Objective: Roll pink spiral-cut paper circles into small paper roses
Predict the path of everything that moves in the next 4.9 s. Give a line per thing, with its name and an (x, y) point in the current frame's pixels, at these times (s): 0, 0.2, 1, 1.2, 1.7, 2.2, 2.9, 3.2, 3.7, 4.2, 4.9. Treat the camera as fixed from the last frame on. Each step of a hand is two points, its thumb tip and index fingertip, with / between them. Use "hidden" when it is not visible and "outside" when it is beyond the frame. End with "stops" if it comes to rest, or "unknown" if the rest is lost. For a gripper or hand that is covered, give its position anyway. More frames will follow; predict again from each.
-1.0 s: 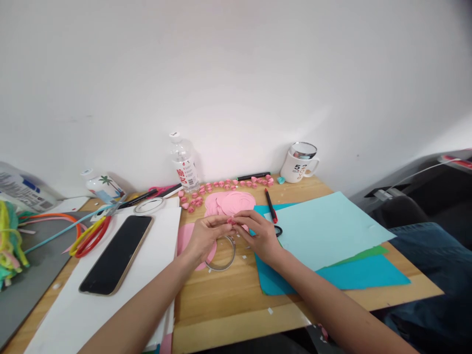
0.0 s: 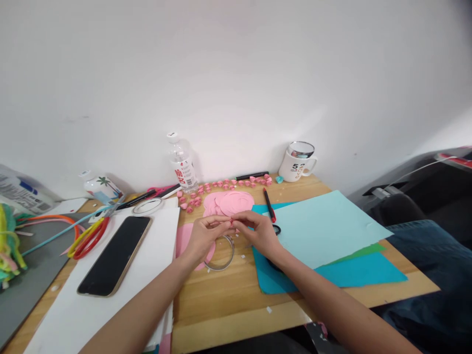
small pink paper rose: (231, 223) (232, 223) (228, 224) (227, 222) (254, 181) (250, 182) (250, 183) hidden hidden hidden hidden
pink spiral-cut paper circle: (235, 203) (235, 203) (235, 203) (235, 203) (235, 203) (235, 203) (235, 203) (235, 203) (233, 204) (237, 203) (245, 179)
left hand: (232, 225)/(232, 219) (231, 224)/(232, 221) (228, 222)/(231, 224) (226, 218)/(230, 220) (213, 209)/(216, 210) (199, 206)/(199, 203) (200, 207)/(203, 207) (202, 206)/(206, 208) (212, 209)/(216, 212) (213, 210)/(217, 212) (208, 205)/(222, 215)
right hand: (234, 223)/(232, 220) (235, 224)/(233, 220) (234, 227)/(230, 226) (233, 227)/(230, 228) (259, 182)/(260, 183) (255, 187)/(261, 187) (241, 216)/(236, 203) (246, 214)/(240, 211) (242, 215)/(241, 212) (247, 208)/(247, 195) (248, 189)/(247, 172)

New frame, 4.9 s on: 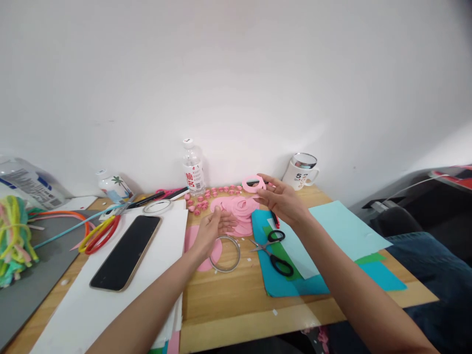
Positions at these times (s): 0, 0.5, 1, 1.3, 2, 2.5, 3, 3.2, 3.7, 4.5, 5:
pink spiral-cut paper circle: (253, 185) (274, 164) (238, 213) (230, 214) (228, 221) (231, 216) (233, 212) (236, 214) (237, 226) (238, 227) (235, 237)
left hand: (220, 207)/(232, 217) (217, 205)/(232, 211) (221, 206)/(237, 212) (228, 212)/(233, 210) (235, 219)/(236, 215) (234, 217)/(233, 214) (236, 220)/(234, 213) (234, 216)/(231, 207) (230, 216)/(227, 216) (234, 216)/(234, 212) (236, 220)/(233, 221)
right hand: (259, 193)/(257, 177) (277, 175)/(274, 155) (245, 219)/(239, 200) (245, 214)/(242, 200) (241, 223)/(236, 221) (250, 210)/(247, 205) (247, 214)/(244, 213) (249, 213)/(249, 218) (246, 223)/(239, 211) (247, 219)/(242, 214) (242, 223)/(242, 223)

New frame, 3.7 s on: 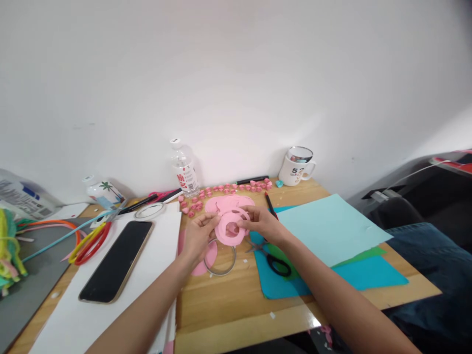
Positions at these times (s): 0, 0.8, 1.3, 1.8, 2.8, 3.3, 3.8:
pink spiral-cut paper circle: (231, 227) (232, 229) (229, 239) (228, 241) (230, 246) (231, 247) (229, 243)
left hand: (222, 218)/(220, 218) (226, 219)/(227, 213) (228, 223)/(225, 224) (230, 223)/(229, 224) (230, 224)/(228, 225) stops
right hand: (239, 225)/(233, 213) (240, 222)/(235, 215) (235, 226)/(236, 225) (236, 224)/(234, 226) (234, 222)/(231, 227) (234, 222)/(232, 227) (235, 223)/(234, 220)

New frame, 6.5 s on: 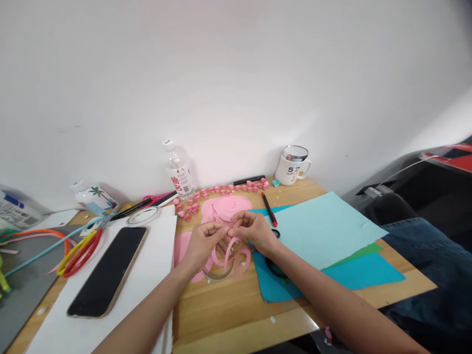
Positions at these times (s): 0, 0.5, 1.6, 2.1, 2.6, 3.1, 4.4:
pink spiral-cut paper circle: (233, 256) (239, 266) (243, 273) (242, 267) (242, 263) (241, 259) (240, 259)
left hand: (229, 229)/(231, 235) (235, 236)/(232, 250) (233, 232)/(235, 244) (233, 234)/(238, 226) (231, 230)/(236, 232) (227, 225)/(228, 236) (224, 223)/(225, 232)
right hand: (231, 236)/(233, 222) (232, 250)/(232, 231) (234, 238)/(231, 231) (236, 225)/(229, 222) (239, 219)/(234, 218) (241, 212)/(243, 208) (241, 216)/(242, 211)

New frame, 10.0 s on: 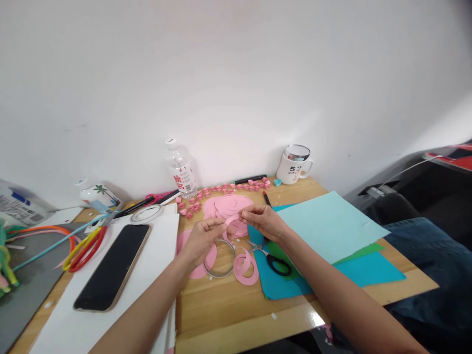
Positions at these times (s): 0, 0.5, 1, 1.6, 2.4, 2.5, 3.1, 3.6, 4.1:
pink spiral-cut paper circle: (243, 257) (243, 256) (242, 255) (242, 254) (235, 232) stops
right hand: (243, 216)/(243, 213) (244, 217)/(245, 213) (245, 215)/(244, 210) (246, 214)/(245, 208) (247, 210)/(246, 205) (247, 210)/(247, 206) (247, 209)/(246, 205) (248, 209)/(247, 207) (246, 213)/(247, 210)

